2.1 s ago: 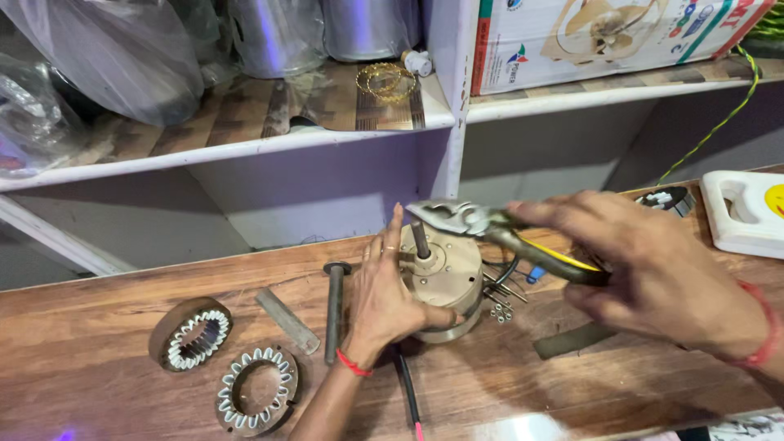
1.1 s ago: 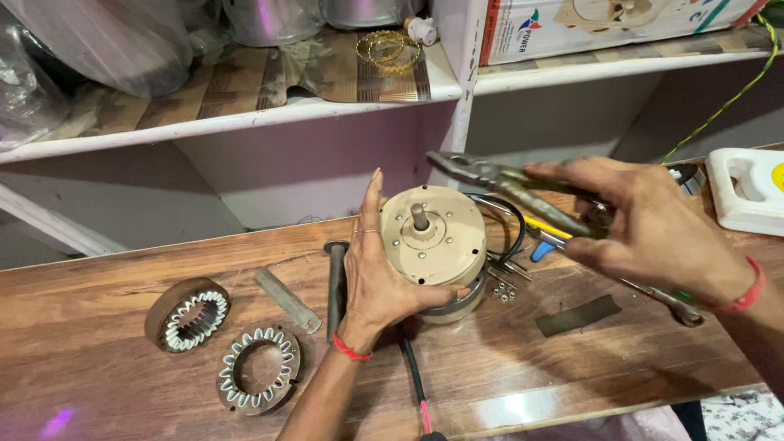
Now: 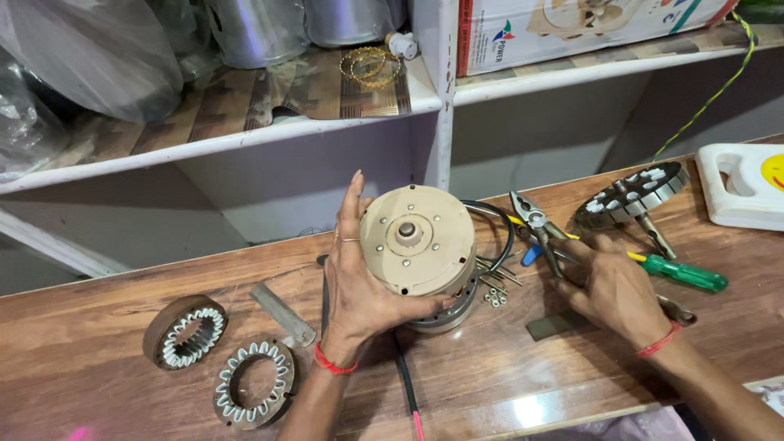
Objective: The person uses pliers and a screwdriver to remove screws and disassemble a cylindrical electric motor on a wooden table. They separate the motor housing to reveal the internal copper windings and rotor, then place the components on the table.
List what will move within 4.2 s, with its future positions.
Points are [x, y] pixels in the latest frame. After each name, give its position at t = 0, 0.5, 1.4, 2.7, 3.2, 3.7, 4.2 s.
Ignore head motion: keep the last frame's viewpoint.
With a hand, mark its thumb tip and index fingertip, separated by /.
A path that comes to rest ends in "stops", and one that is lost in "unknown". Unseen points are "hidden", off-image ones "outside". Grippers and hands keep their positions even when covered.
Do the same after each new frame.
beige motor housing cover: [416, 241] [436, 242] [329, 215] [317, 304] [251, 297] [188, 318] [247, 336]
left hand: [445, 295]/[351, 174] [458, 301]/[376, 171] [290, 240]/[302, 207] [252, 311]/[289, 289] [207, 317]/[235, 279] [141, 345]/[150, 321] [203, 349]/[215, 351]
right hand: [557, 284]/[558, 239] [494, 211]/[482, 190] [510, 192]/[468, 204] [480, 213]/[459, 215] [476, 214]/[461, 215] [469, 215]/[459, 216] [469, 216]/[460, 216]

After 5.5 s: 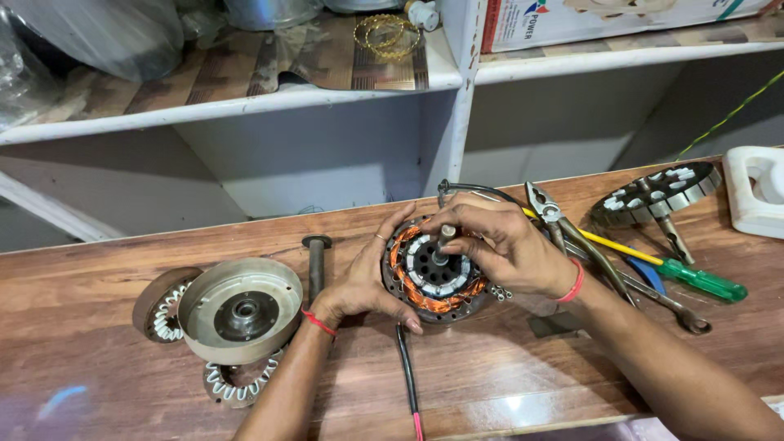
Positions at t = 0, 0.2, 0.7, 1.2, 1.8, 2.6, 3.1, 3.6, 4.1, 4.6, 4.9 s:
cylindrical rotor with steel shaft: [439, 262] [439, 265] [437, 263] [436, 263] [436, 264] [438, 265] [436, 264] [472, 221] [546, 236] [552, 270] [544, 268]
left hand: [417, 328]/[414, 205] [417, 328]/[416, 208] [415, 329]/[414, 211] [414, 328]/[411, 209] [414, 328]/[413, 210] [415, 331]/[413, 212] [417, 329]/[416, 212] [417, 329]/[414, 213] [373, 232]/[399, 218] [386, 226]/[404, 223] [390, 232]/[405, 224]
right hand: [451, 251]/[430, 228] [442, 254]/[438, 225] [454, 249]/[430, 230] [445, 250]/[445, 234] [439, 259]/[447, 228] [440, 262]/[447, 226] [438, 245]/[428, 236] [541, 138]/[517, 148] [592, 147]/[574, 162] [554, 186]/[543, 195] [542, 187]/[531, 197]

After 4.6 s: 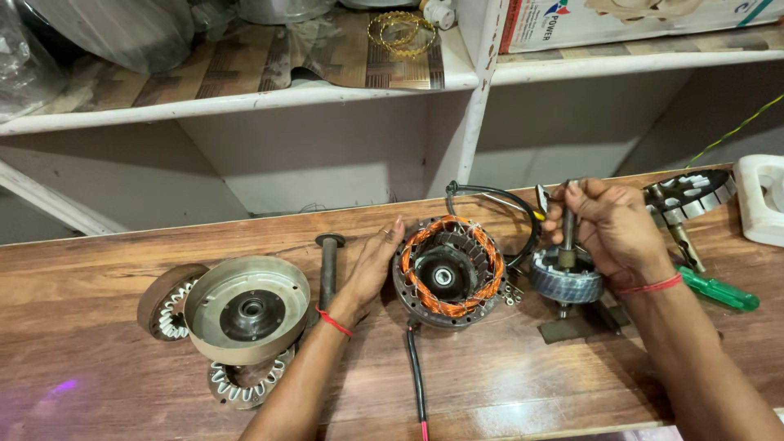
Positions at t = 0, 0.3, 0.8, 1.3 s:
left hand: [398, 223]/[414, 220] [402, 230]/[415, 221] [402, 232]/[419, 228] [411, 257]/[413, 215]
right hand: [571, 186]/[559, 195] [558, 187]/[546, 197] [552, 192]/[542, 192] [559, 172]/[582, 140]

